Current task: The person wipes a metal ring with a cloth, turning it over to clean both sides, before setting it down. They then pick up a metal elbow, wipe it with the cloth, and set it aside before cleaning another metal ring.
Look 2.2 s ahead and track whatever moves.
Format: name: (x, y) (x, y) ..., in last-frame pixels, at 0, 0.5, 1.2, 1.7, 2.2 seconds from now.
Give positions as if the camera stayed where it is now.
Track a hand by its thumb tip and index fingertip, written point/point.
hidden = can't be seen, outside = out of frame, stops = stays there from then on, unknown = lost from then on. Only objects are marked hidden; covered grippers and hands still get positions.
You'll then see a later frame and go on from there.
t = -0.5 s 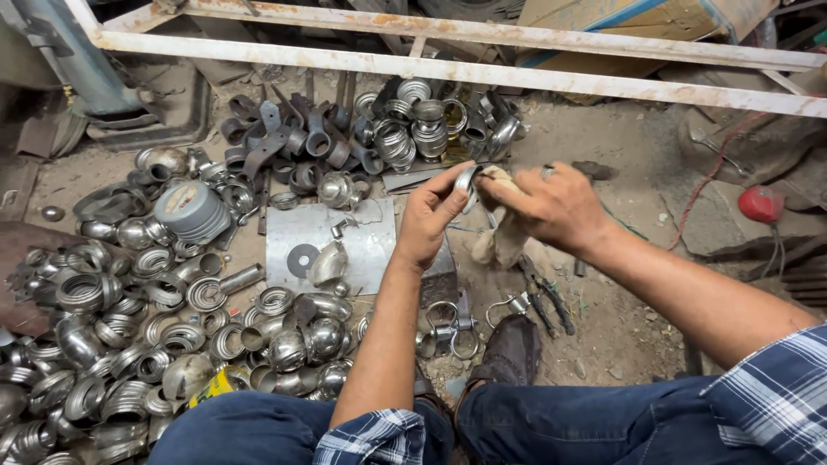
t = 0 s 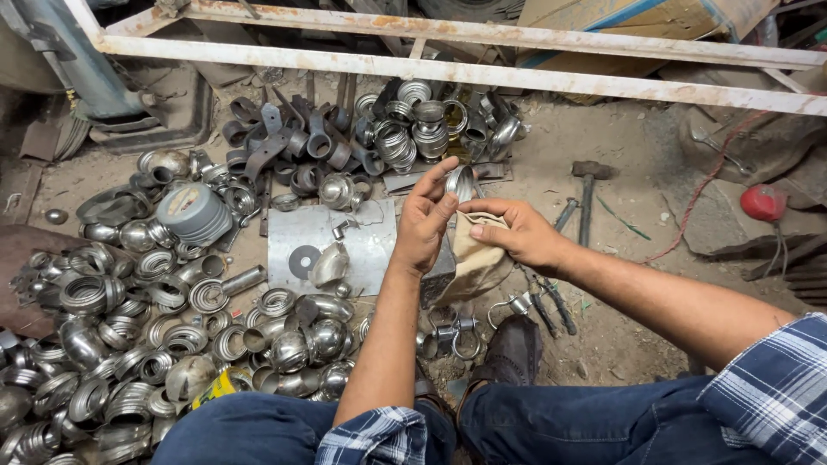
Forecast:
shiny metal ring: (461, 183) (468, 232) (460, 227) (468, 227) (465, 213)
beige cloth: (476, 256) (486, 206) (489, 222) (475, 222) (478, 252)
left hand: (456, 197)/(453, 160) (455, 196)/(483, 221) (444, 193)/(473, 220) (452, 193)/(477, 227) (448, 185)/(474, 211)
right hand: (474, 232)/(457, 213) (506, 219)/(470, 206) (487, 248)/(461, 221) (489, 255)/(455, 226) (495, 242)/(462, 202)

